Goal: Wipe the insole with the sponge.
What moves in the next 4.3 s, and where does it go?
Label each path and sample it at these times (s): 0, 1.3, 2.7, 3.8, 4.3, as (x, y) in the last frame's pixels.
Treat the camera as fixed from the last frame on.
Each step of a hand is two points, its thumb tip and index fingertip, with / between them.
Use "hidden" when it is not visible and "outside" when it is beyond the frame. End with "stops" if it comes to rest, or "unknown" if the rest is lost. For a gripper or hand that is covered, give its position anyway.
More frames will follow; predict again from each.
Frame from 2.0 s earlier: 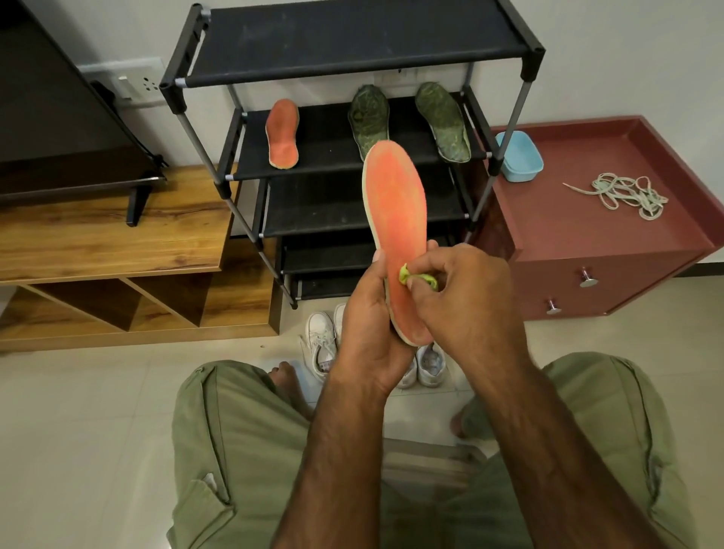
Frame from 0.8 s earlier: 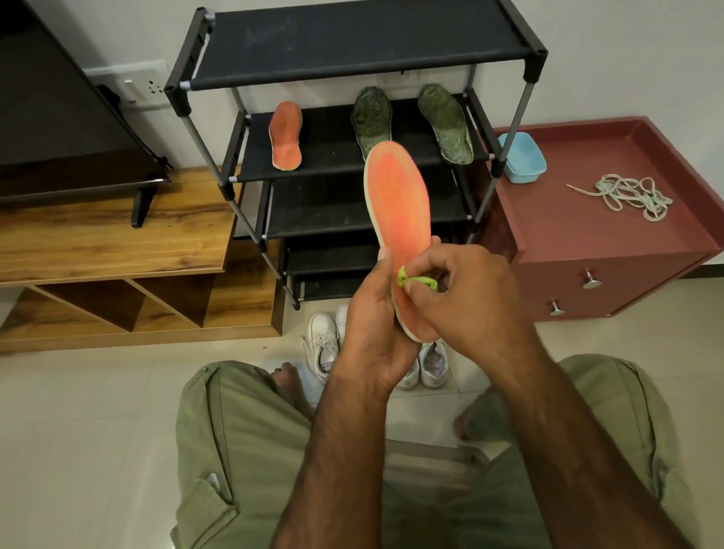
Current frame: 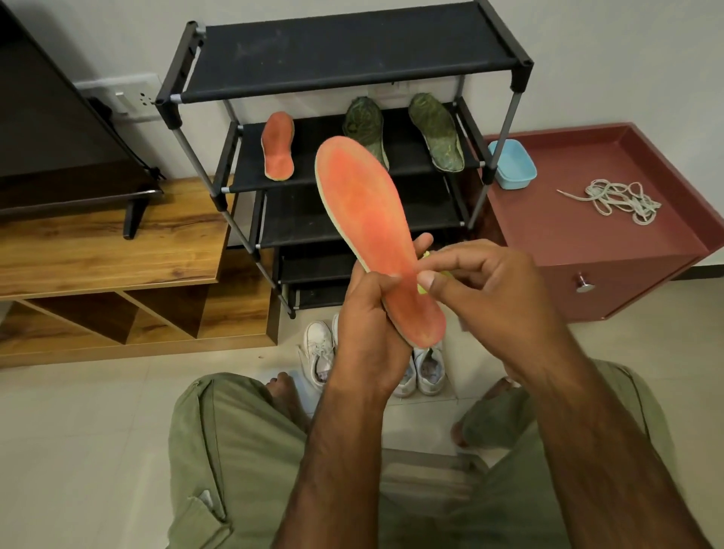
orange insole: (380, 240) (340, 243) (342, 269) (349, 281) (341, 282)
lime-green sponge cloth: (427, 277) (449, 270) (472, 267) (438, 265) (449, 260)
left hand: (398, 280)/(401, 240) (346, 255)/(369, 243) (402, 257)/(408, 247) (408, 265)/(433, 259) (403, 266)/(421, 259)
right hand: (423, 273)/(417, 259) (443, 269)/(440, 255) (456, 262)/(455, 251) (433, 261)/(436, 257) (440, 259)/(443, 256)

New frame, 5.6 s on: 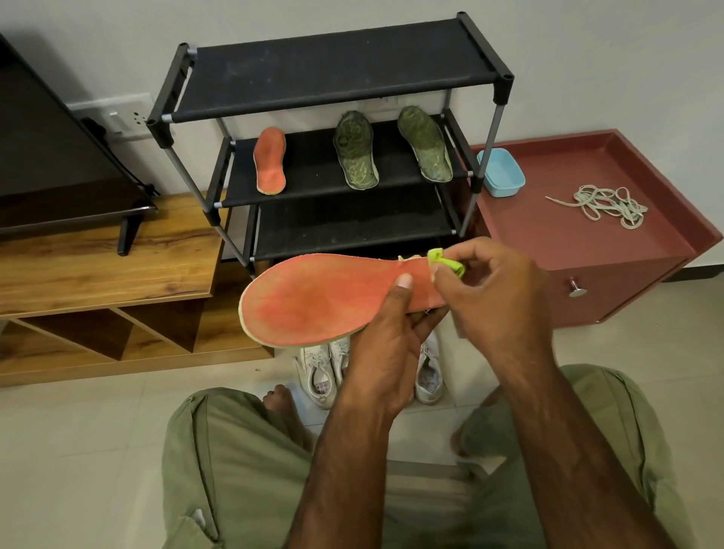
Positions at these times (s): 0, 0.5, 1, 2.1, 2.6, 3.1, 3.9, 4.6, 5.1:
orange insole: (345, 294) (346, 289) (334, 291) (327, 292) (337, 292) (332, 292) (355, 259) (351, 271) (338, 261)
lime-green sponge cloth: (446, 263) (432, 261) (442, 269) (427, 286) (425, 279) (422, 277) (421, 272) (422, 280) (433, 284)
left hand: (408, 279)/(428, 271) (412, 277)/(434, 268) (396, 275)/(409, 266) (389, 275)/(417, 268) (400, 277)/(427, 275) (390, 270)/(425, 269) (415, 277)/(402, 259) (403, 293)/(399, 268) (398, 288)/(386, 267)
right hand: (439, 259)/(443, 253) (425, 259)/(432, 255) (434, 269)/(438, 260) (418, 285)/(420, 277) (419, 276)/(422, 266) (412, 276)/(414, 268) (412, 275)/(425, 267) (443, 260)/(424, 273) (430, 273)/(444, 262)

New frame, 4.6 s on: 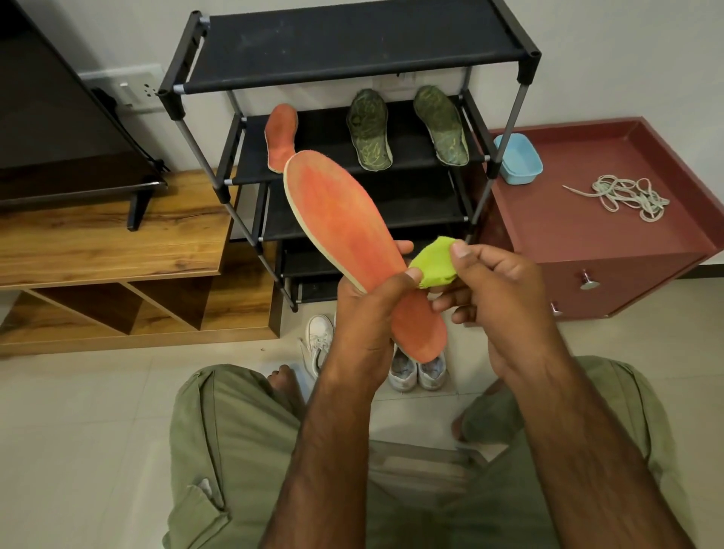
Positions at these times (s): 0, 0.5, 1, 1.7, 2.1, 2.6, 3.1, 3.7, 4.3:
orange insole: (363, 251) (350, 240) (368, 242) (345, 246) (363, 231) (336, 250) (395, 241) (376, 237) (370, 229)
lime-green sponge cloth: (436, 263) (447, 268) (426, 258) (418, 283) (429, 284) (438, 253) (463, 258) (431, 287) (432, 268)
left hand: (416, 276)/(412, 249) (410, 270)/(399, 248) (431, 274)/(420, 253) (394, 274)/(398, 251) (386, 266)/(396, 248) (384, 237)/(392, 253) (465, 298)/(435, 264) (406, 276)/(407, 265) (419, 273)/(410, 252)
right hand: (458, 243)/(437, 255) (444, 255)/(459, 245) (437, 258)/(435, 253) (470, 250)/(465, 246) (441, 273)/(436, 259) (463, 232)/(448, 245) (467, 241)/(467, 265) (444, 286)/(432, 272) (445, 265)/(441, 247)

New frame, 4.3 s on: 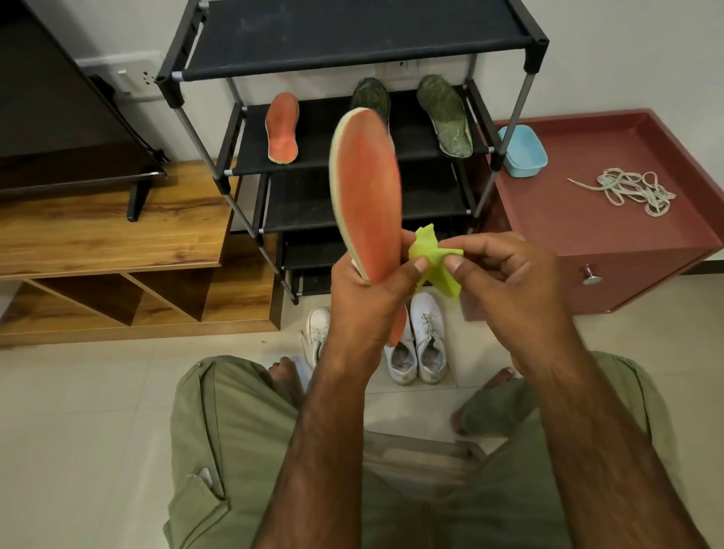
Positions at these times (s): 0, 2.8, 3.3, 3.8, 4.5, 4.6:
orange insole: (372, 221) (429, 245) (438, 230) stops
lime-green sponge cloth: (434, 260) (438, 245) (401, 259) (429, 225) (364, 281) (384, 260)
left hand: (421, 265)/(412, 244) (383, 252)/(428, 255) (373, 253)/(432, 247) (379, 251)/(430, 242) (378, 247)/(427, 250) (381, 248)/(421, 249)
right hand: (448, 258)/(444, 239) (438, 237)/(438, 227) (403, 269)/(392, 257) (428, 231)/(416, 217) (367, 281)/(357, 267) (383, 260)/(375, 249)

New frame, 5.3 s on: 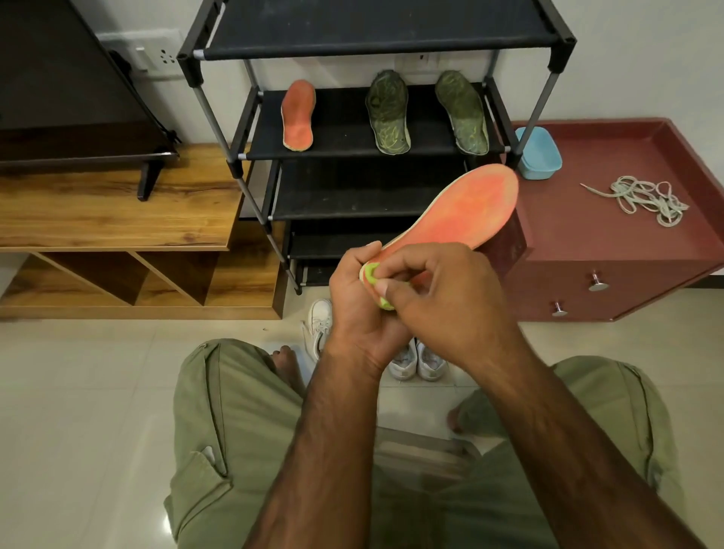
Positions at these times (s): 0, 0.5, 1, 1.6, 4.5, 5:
orange insole: (440, 232) (438, 232) (424, 233) (433, 237) hidden (373, 249)
lime-green sponge cloth: (378, 283) (402, 251) (389, 283) (382, 272) (400, 257) (450, 241)
left hand: (385, 246)/(430, 250) (386, 250)/(423, 248) (371, 252)/(407, 247) (385, 257)/(419, 254) unknown
right hand: (379, 280)/(372, 269) (401, 253)/(396, 241) (390, 286)/(385, 274) (384, 270)/(378, 256) (386, 260)/(377, 249) (442, 241)/(440, 227)

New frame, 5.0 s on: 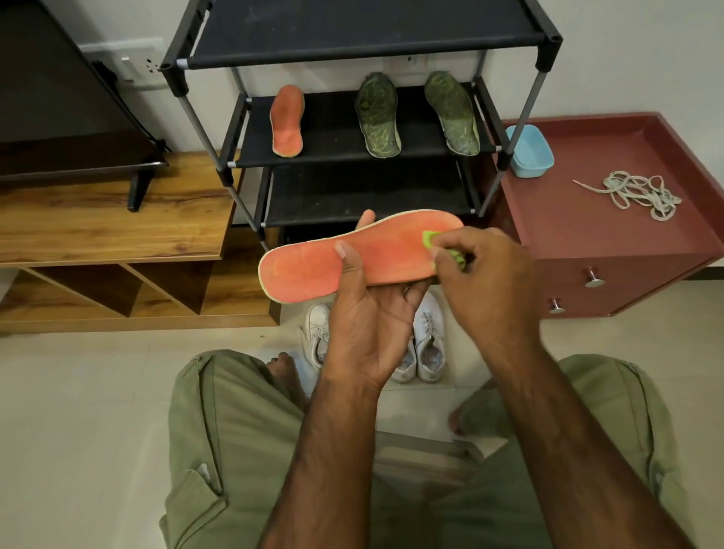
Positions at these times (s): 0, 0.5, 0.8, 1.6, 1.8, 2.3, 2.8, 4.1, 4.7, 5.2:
orange insole: (364, 257) (342, 257) (343, 262) (356, 261) (355, 260) (347, 261) (389, 233) (325, 114) (331, 113) (331, 113)
lime-green sponge cloth: (442, 246) (410, 265) (455, 246) (456, 233) (430, 241) (436, 255) (453, 209) (379, 132) (379, 140) (399, 201)
left hand: (372, 241)/(412, 227) (385, 250)/(423, 235) (389, 252)/(419, 246) (401, 255)/(435, 248) (402, 258)/(438, 249) (387, 251)/(425, 245) (362, 243)/(373, 234) (333, 138)/(334, 147) (368, 140)/(372, 133) (408, 202)/(404, 201)
right hand: (434, 246)/(431, 232) (403, 265)/(400, 251) (446, 247)/(443, 235) (446, 227)/(449, 219) (423, 238)/(427, 225) (432, 259)/(430, 247) (452, 210)/(454, 198) (379, 129)/(378, 127) (383, 136)/(379, 130) (426, 186)/(405, 199)

